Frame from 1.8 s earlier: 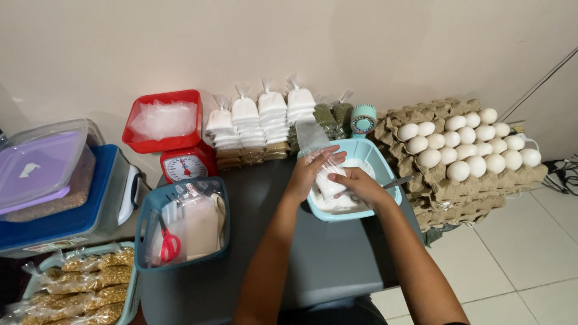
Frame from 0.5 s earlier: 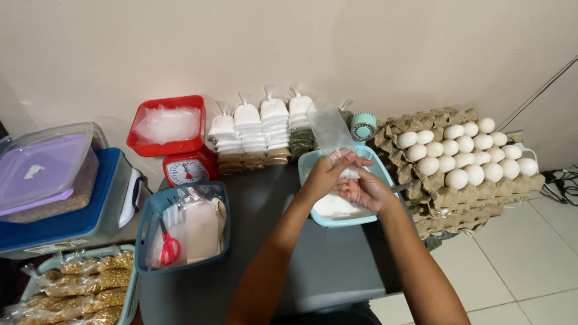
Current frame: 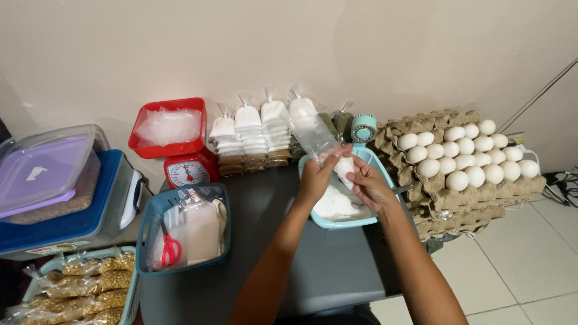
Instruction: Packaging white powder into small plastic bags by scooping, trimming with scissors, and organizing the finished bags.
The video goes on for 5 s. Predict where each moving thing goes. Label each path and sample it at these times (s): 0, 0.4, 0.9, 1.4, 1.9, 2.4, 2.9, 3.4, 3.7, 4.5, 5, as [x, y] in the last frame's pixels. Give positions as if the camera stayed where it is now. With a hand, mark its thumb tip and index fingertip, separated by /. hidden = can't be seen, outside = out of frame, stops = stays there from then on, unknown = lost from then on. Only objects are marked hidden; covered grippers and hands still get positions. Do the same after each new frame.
small plastic bag of white powder: [344, 169] [340, 168] [337, 176] [339, 173] [336, 177] [343, 176] [335, 179] [340, 177] stops
left hand: [347, 149]/[349, 150] [326, 152]/[332, 152] [331, 151]/[339, 149] [329, 151]/[328, 155] [336, 150]/[338, 157] [344, 159]/[327, 172] [338, 156]/[324, 170] [341, 158]/[335, 164] [345, 167]/[345, 158] [342, 155]/[343, 157] [336, 152]/[338, 155]
right hand: [346, 173]/[343, 154] [335, 179]/[342, 163] [343, 174]/[335, 167] [332, 175]/[337, 170] [331, 177]/[330, 177] [328, 177]/[331, 178] [334, 175]/[329, 178] [332, 180]/[331, 175] [333, 176]/[333, 174] [330, 182]/[332, 176] [340, 174]/[341, 164]

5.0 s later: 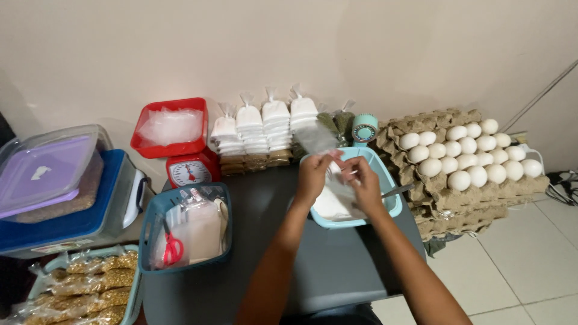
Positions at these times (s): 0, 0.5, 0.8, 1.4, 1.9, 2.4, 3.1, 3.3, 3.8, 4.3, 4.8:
small plastic bag of white powder: [340, 175] [345, 180] [335, 179] [335, 171] [369, 196] [347, 190] [340, 185] stops
left hand: [338, 151]/[340, 154] [348, 177]/[344, 168] [341, 174]/[341, 170] [329, 161]/[331, 160] [359, 185]/[359, 185] [343, 180]/[339, 183] [337, 168]/[339, 167] [335, 163]/[340, 163] [323, 156]/[338, 152] [334, 165]/[342, 163] [341, 170]/[347, 164]
right hand: [342, 173]/[343, 163] [343, 155]/[343, 155] [356, 158]/[353, 156] [329, 186]/[331, 183] [342, 166]/[343, 168] [350, 174]/[346, 166] [339, 168]/[341, 163] [342, 167]/[344, 163] [337, 166]/[347, 162] [351, 165]/[353, 161] [351, 163]/[349, 159]

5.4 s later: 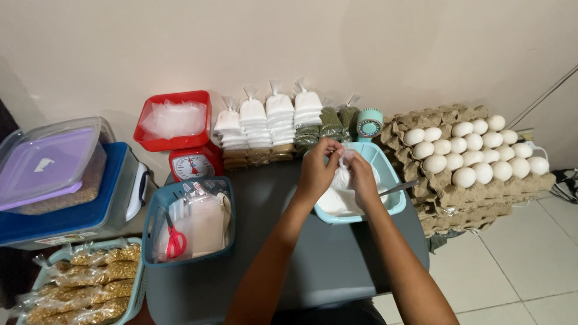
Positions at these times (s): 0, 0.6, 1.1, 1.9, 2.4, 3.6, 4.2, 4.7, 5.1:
small plastic bag of white powder: [341, 178] [336, 190] [334, 189] [327, 179] [341, 178] [338, 177] [339, 181] [340, 174] [340, 174]
left hand: [342, 150]/[340, 148] [330, 143]/[329, 142] [329, 133]/[331, 133] [315, 122]/[315, 117] [348, 167]/[344, 160] [344, 168]/[346, 163] [343, 161]/[344, 164] [350, 182]/[340, 160] [347, 176]/[319, 143]
right hand: [348, 161]/[344, 162] [327, 170]/[322, 178] [327, 171]/[320, 180] [326, 180]/[323, 174] [337, 177]/[335, 176] [343, 170]/[338, 178] [341, 172]/[340, 182] [349, 170]/[345, 178] [346, 172]/[341, 177]

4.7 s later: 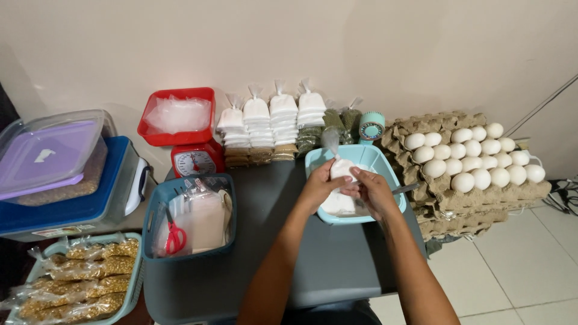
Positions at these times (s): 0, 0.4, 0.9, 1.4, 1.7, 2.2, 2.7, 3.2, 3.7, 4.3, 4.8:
small plastic bag of white powder: [342, 173] [342, 173] [340, 176] [333, 175] [333, 174] [330, 173] [333, 179] [340, 188] [350, 192] stops
red-handled scissors: [173, 231] [173, 231] [173, 231] [173, 231] [173, 231] [184, 210] [197, 183] [386, 161] [380, 167] stops
left hand: [353, 181]/[342, 159] [350, 175]/[322, 142] [343, 169]/[338, 149] [330, 158]/[325, 141] [334, 156]/[328, 140] [329, 158]/[326, 139] [333, 167]/[328, 146] [342, 170]/[338, 148] [359, 180]/[356, 152] stops
right hand: [352, 169]/[347, 177] [348, 171]/[343, 176] [345, 171]/[341, 179] [343, 173]/[359, 159] [206, 197]/[209, 188] [173, 231]/[176, 225] [212, 185]/[214, 179] [390, 168]/[387, 165] [382, 176]/[380, 171] stops

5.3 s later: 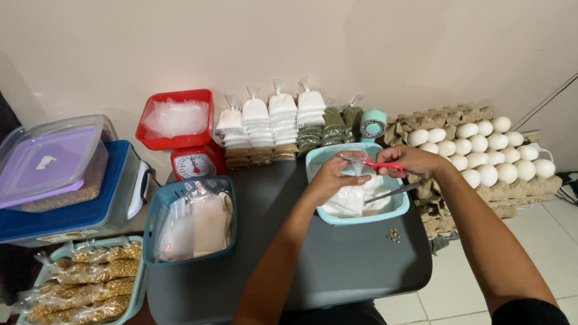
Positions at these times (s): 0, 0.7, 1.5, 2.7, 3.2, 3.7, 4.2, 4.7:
small plastic bag of white powder: [350, 193] [346, 186] [347, 191] [348, 182] [346, 183] [340, 156] [315, 97] [309, 96]
red-handled scissors: [374, 164] [384, 144] hidden hidden hidden hidden [159, 224] [159, 224]
clear plastic offcut: hidden [335, 151] [334, 160] [182, 78] [169, 105] [178, 105] hidden hidden
left hand: [366, 182]/[363, 153] [354, 169]/[346, 144] [351, 174]/[342, 151] [184, 97]/[177, 76] [173, 110]/[170, 111] [182, 107]/[172, 103] [241, 102]/[228, 94] [315, 111]/[311, 90]
right hand: [378, 175]/[379, 173] [392, 159]/[389, 149] [173, 243]/[179, 236] [348, 176]/[346, 175] [349, 175]/[345, 177] [341, 142]/[345, 148] [319, 87]/[322, 91] [322, 88]/[322, 86]

